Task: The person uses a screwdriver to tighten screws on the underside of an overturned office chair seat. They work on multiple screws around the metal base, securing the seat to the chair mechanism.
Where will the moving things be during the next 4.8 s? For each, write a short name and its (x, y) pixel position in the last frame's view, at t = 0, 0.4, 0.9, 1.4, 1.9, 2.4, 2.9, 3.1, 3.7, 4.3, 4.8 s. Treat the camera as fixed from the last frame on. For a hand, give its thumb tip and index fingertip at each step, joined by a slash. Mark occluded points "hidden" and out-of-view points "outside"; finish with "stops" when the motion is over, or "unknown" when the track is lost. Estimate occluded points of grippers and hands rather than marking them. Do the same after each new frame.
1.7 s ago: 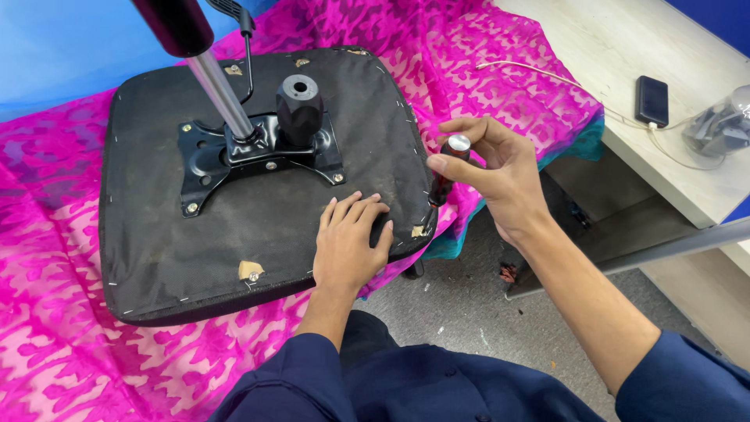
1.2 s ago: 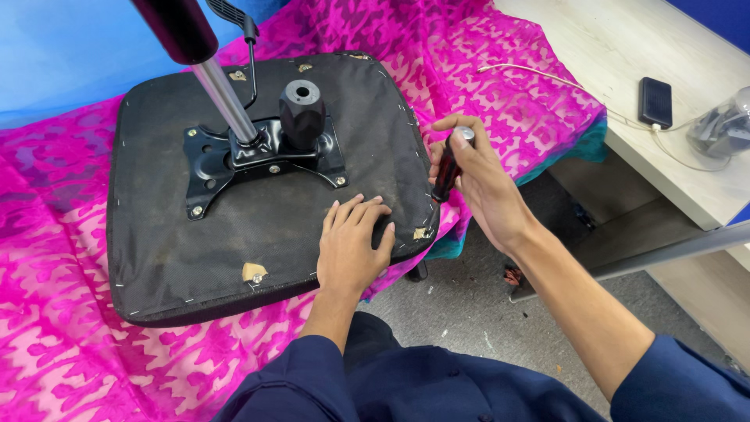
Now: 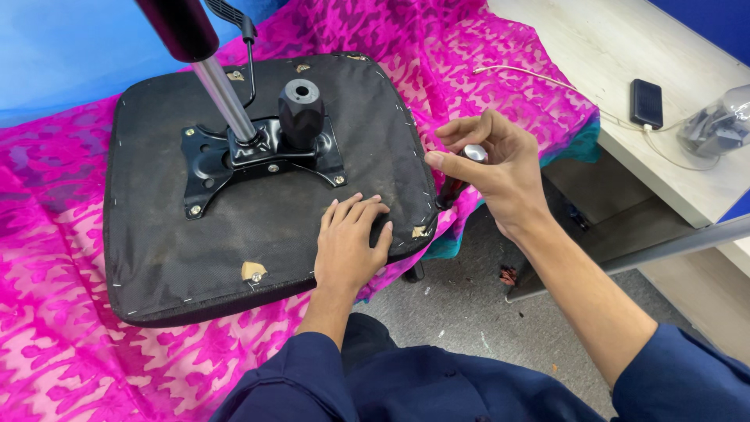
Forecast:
black and red screwdriver: (456, 181) (462, 180) (449, 178) (462, 187) (464, 189) (456, 188) (455, 178) (472, 189) (462, 204) (461, 184) (465, 197)
right hand: (438, 157)/(463, 150) (459, 123)/(467, 138) (456, 151)/(442, 152) (442, 159)/(462, 161) (469, 120)/(462, 163) (452, 145)/(447, 166) (450, 128)/(451, 160) (537, 118)/(503, 148) (442, 212)/(408, 210) (475, 104)/(485, 144) (443, 181)/(484, 193)

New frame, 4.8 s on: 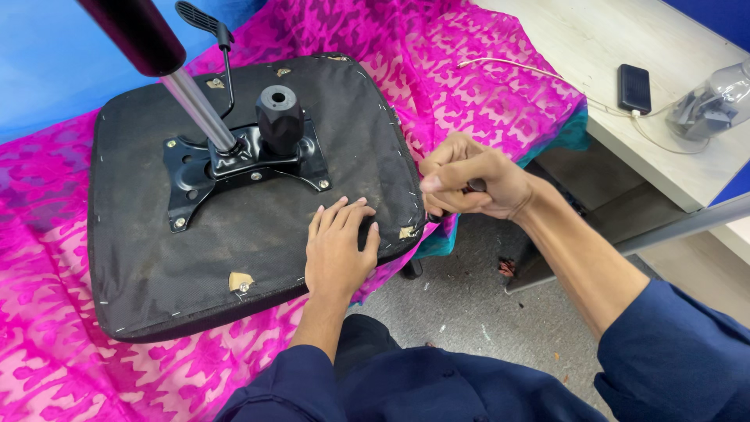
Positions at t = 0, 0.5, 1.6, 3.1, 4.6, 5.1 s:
black and red screwdriver: (452, 200) (459, 203) (456, 197) (426, 207) (427, 189) (345, 217)
left hand: (374, 227)/(370, 213) (374, 227)/(371, 213) (535, 263)/(426, 168) (369, 204)/(355, 193) (279, 234)/(277, 226) (197, 251)/(199, 242)
right hand: (429, 185)/(472, 195) (444, 192)/(482, 197) (422, 180)/(462, 194) (385, 182)/(411, 194) (459, 105)/(443, 151) (358, 122)/(356, 170)

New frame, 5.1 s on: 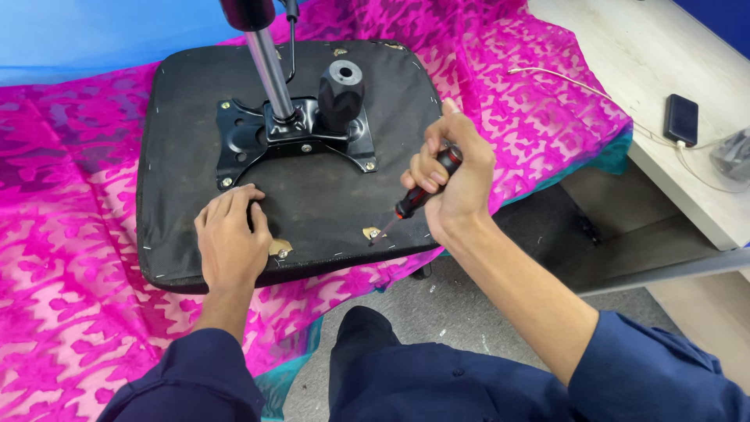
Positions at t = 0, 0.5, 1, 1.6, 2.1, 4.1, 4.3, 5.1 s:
black and red screwdriver: (422, 191) (320, 193) (309, 193) (309, 195) (299, 200) (441, 191) (442, 191) (431, 200)
right hand: (457, 105)/(441, 149) (314, 174)/(332, 152) (303, 180)/(322, 162) (302, 184)/(321, 164) (280, 200)/(286, 183) (432, 187)/(444, 176) (434, 189)/(446, 177) (417, 196)/(442, 187)

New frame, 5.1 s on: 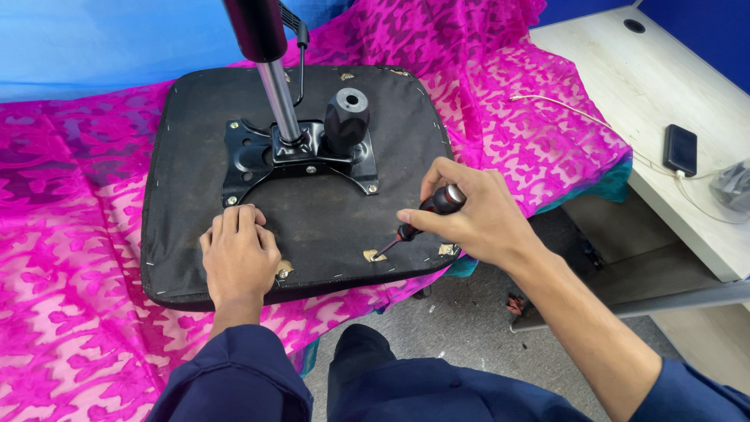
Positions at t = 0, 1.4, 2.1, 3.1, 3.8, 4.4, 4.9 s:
black and red screwdriver: (424, 218) (414, 205) (414, 209) (407, 204) (403, 197) (429, 209) (409, 195)
right hand: (410, 215)/(435, 206) (413, 157)/(419, 160) (394, 167)/(416, 179) (381, 172)/(397, 180) (398, 172)/(392, 171) (410, 174)/(430, 189) (407, 178)/(402, 160)

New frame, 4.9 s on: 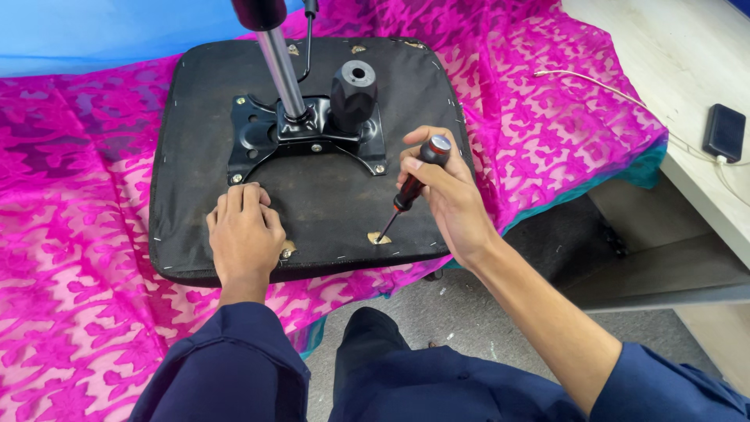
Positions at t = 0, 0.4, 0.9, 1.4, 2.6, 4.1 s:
black and red screwdriver: (414, 182) (412, 181) (416, 189) (422, 198) (395, 180) (405, 210)
right hand: (412, 163)/(408, 144) (409, 161)/(401, 150) (395, 179)/(427, 172) (398, 166)/(422, 182) (389, 159)/(381, 153) (367, 178)/(395, 189)

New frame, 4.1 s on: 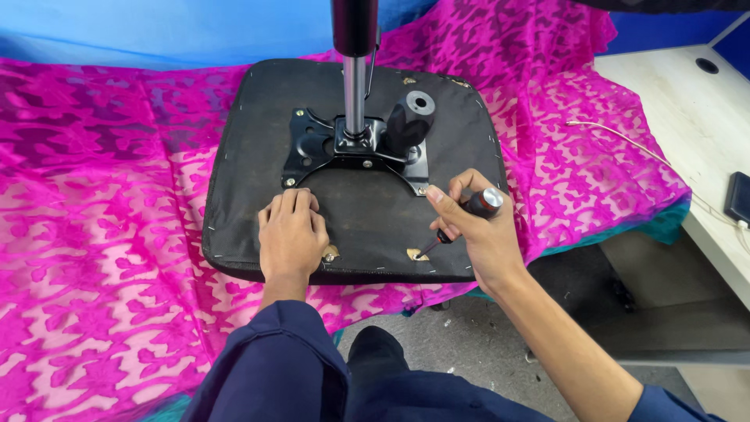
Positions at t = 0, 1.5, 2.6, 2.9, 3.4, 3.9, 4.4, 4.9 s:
black and red screwdriver: (459, 223) (452, 206) (439, 197) (456, 214) (453, 193) (473, 221) (463, 206) (460, 215)
right hand: (427, 188)/(451, 201) (435, 172)/(437, 175) (458, 163)/(429, 174) (441, 184)/(468, 178) (473, 164)/(445, 158) (452, 192)/(483, 193) (475, 180)/(457, 162) (448, 215)/(459, 197)

